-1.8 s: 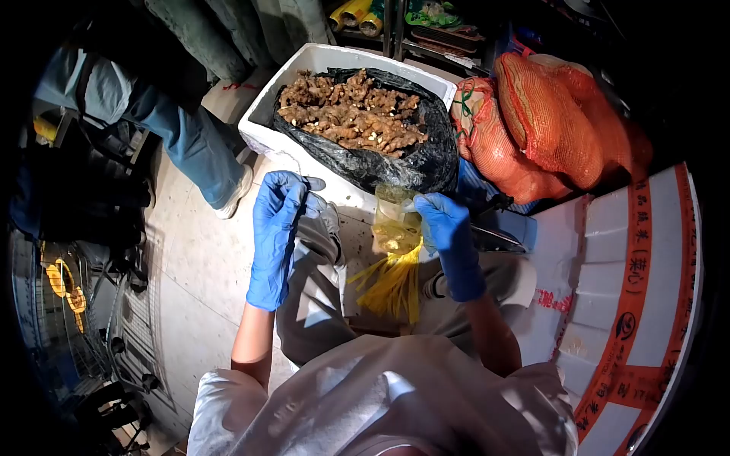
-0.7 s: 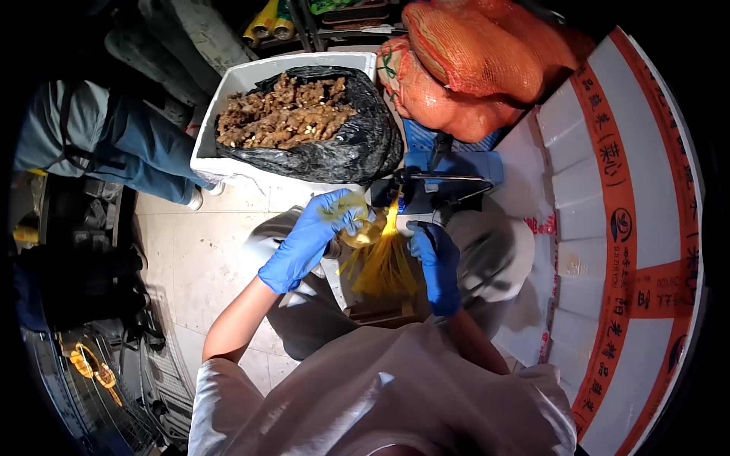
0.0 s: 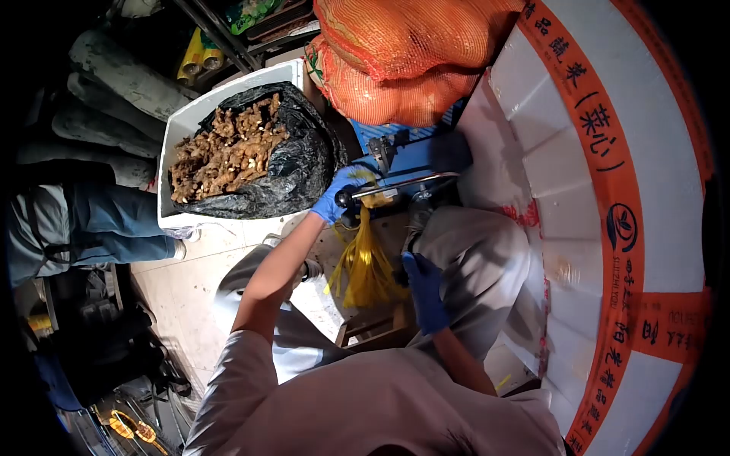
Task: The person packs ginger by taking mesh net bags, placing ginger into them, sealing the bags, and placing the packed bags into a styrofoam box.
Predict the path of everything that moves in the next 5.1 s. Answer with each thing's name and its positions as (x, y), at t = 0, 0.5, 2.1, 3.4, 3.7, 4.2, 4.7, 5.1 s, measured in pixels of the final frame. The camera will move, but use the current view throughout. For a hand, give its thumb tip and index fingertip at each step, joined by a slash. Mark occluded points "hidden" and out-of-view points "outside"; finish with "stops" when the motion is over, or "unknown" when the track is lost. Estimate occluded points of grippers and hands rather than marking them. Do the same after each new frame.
yellow mesh bag of ginger: (371, 192) (361, 167) (362, 170) (350, 288) (454, 423) hidden hidden hidden
left hand: (366, 183)/(370, 175) (358, 163)/(364, 160) (361, 167)/(368, 163) (334, 297)/(347, 255) unknown
right hand: (406, 257)/(398, 262) (332, 205)/(332, 184) (327, 212)/(330, 216) (363, 279)/(350, 263) (637, 340)/(610, 274) (543, 306)/(532, 291) (543, 314)/(525, 299) (515, 305)/(493, 288)

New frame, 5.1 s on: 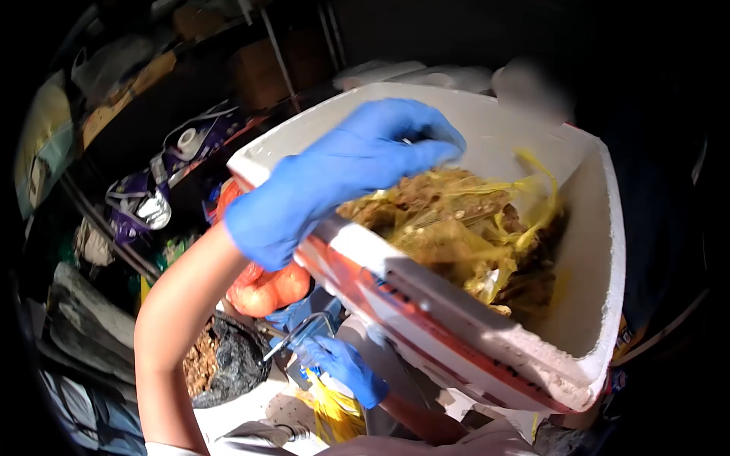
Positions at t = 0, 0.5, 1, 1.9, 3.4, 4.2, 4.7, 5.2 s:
yellow mesh bag with label: hidden hidden hidden hidden (234, 400) (214, 386) (220, 376) (225, 386)
left hand: (457, 153)/(461, 149) (213, 374)/(218, 369) (292, 387)/(295, 387) (302, 354)/(298, 355) (211, 419)/(211, 420) (206, 385)/(204, 382) (223, 387)/(222, 385) (223, 388)/(223, 382)
right hand: (311, 351)/(303, 352) (267, 395)/(253, 387) (260, 396)/(249, 388) (300, 377)/(288, 377) (288, 382)/(295, 389) (218, 385)/(217, 382) (220, 368)/(219, 366) (219, 376)/(218, 373)

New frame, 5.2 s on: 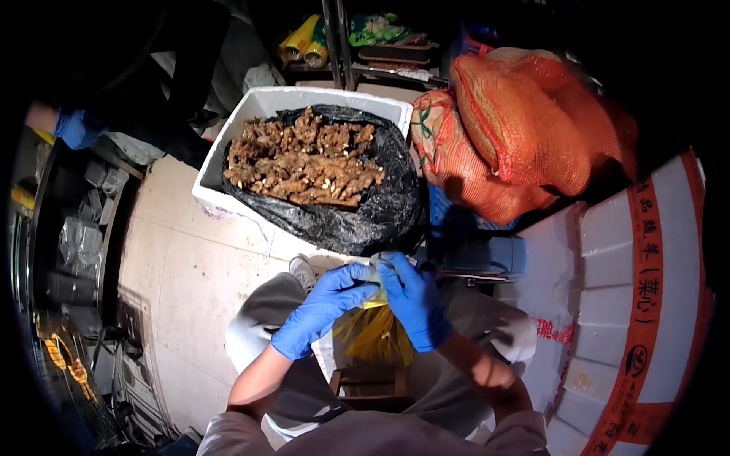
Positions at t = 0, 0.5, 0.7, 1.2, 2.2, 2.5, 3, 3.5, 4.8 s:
yellow mesh bag with label: (378, 291) (360, 308) (321, 309) (206, 292) (184, 289) hidden hidden hidden (343, 292)
white foam box of loose ginger with black liner: (308, 165) (308, 165) (308, 165) (308, 165) (298, 169) (271, 172) (230, 210) (213, 257) (286, 212)
left hand: (372, 292)/(378, 279) (354, 312)/(357, 306) (305, 291)/(301, 299) (194, 281)/(197, 285) (182, 285)/(186, 289) (210, 265)/(209, 260) (208, 276)/(211, 276) (270, 352)/(277, 352) (310, 284)/(318, 285)
right hand: (382, 269)/(384, 261) (369, 284)/(367, 285) (342, 288)/(345, 282) (223, 239)/(223, 218) (234, 228)/(233, 210) (229, 241)/(227, 225) (212, 229)/(216, 228) (267, 329)/(267, 317) (379, 303)/(376, 299)

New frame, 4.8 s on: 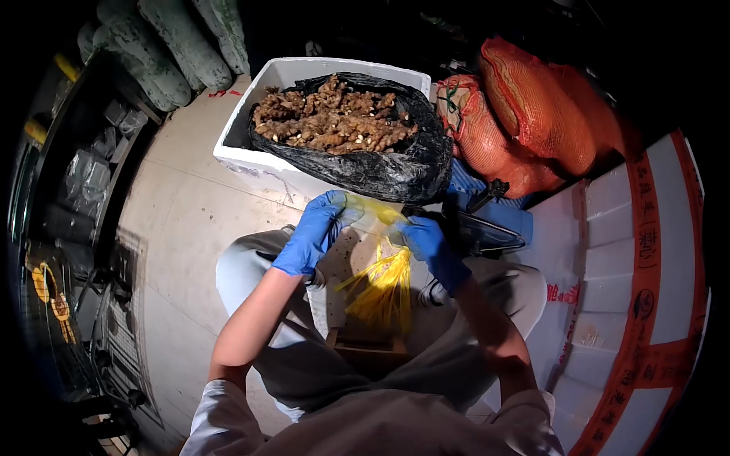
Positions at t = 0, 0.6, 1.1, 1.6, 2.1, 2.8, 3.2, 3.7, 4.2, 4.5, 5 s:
yellow mesh bag with label: (374, 212) (376, 215) (382, 221) (384, 220) (373, 217) (394, 215) (382, 221) (381, 221) (391, 224) (393, 230) (392, 251)
left hand: (344, 198)/(351, 201) (352, 200)/(353, 194) (360, 221)/(358, 210) (372, 215)/(376, 202) (351, 208)/(361, 200) (385, 214)/(391, 206) (360, 208)/(363, 200) (362, 211)/(361, 197) (380, 218)/(378, 209) (377, 218)/(396, 215) (394, 251)/(412, 241)
right hand: (406, 229)/(403, 226) (400, 217)/(400, 206) (409, 217)/(397, 205) (409, 226)/(408, 216) (385, 226)/(384, 216) (410, 223)/(405, 203) (398, 218)/(392, 209) (394, 219)/(388, 202) (408, 222)/(399, 213) (406, 226)/(407, 211) (402, 225)/(389, 212)

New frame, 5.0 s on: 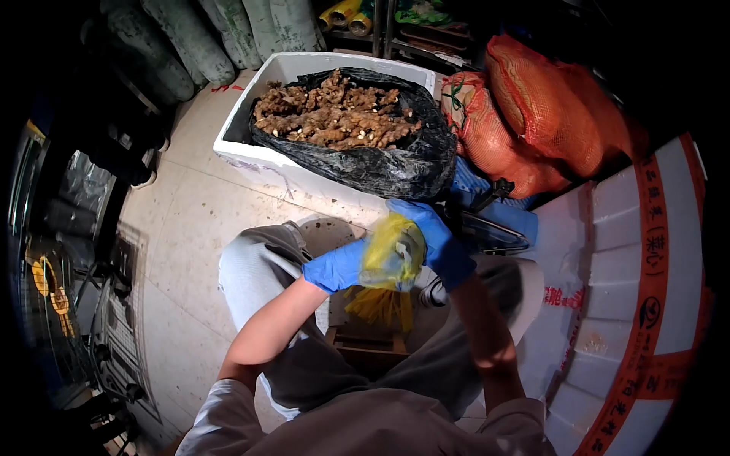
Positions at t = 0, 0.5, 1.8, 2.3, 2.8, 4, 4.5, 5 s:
yellow mesh bag with label: (391, 251) (375, 206) (351, 215) (337, 218) (309, 212) (245, 187) (263, 175) (294, 169)
left hand: (394, 251)/(413, 241) (407, 168)/(416, 152) (369, 183)/(369, 177) (357, 184)/(353, 179) (339, 168)/(332, 153) (257, 149)/(249, 147) (280, 140)/(277, 132) (309, 134)/(306, 128)
right hand: (402, 224)/(390, 209) (353, 258)/(336, 260) (371, 230)/(373, 221) (347, 286)/(338, 269) (417, 174)/(407, 172) (264, 103)/(273, 97) (293, 88)/(294, 77) (282, 128)/(260, 115)

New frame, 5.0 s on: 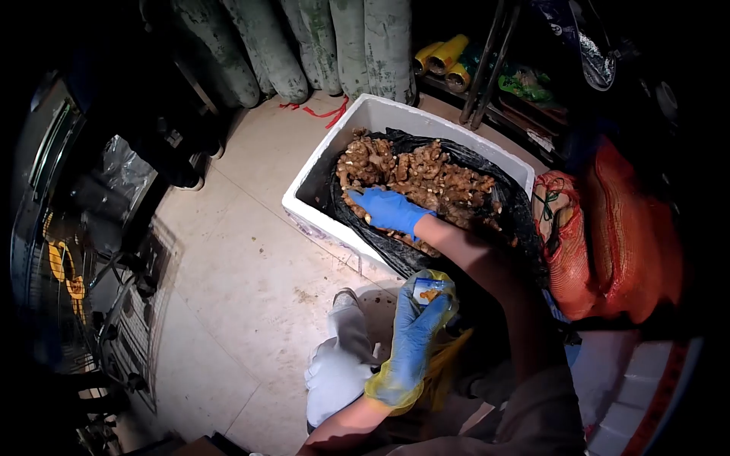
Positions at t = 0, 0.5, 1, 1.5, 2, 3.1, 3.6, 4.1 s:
yellow mesh bag with label: (415, 336) (421, 331) (412, 279) (392, 265) (381, 285) (389, 304) (359, 302) (382, 318)
large knobby ginger piece: (425, 163) (425, 163) (431, 161) (419, 166) (459, 164) (437, 236) (378, 227) (412, 254)
left hand: (441, 300)/(433, 280) (446, 295)/(436, 272) (438, 243)/(420, 228) (412, 246)/(392, 220) (404, 235)/(402, 219) (419, 247)/(430, 215) (351, 236)/(368, 215) (379, 245)/(415, 229)
right hand: (377, 217)/(351, 192) (496, 164)/(499, 169) (441, 170)/(447, 168) (428, 161)/(434, 154) (477, 146)/(474, 148) (480, 229)/(471, 213) (571, 203)/(553, 201) (489, 224)/(471, 229)

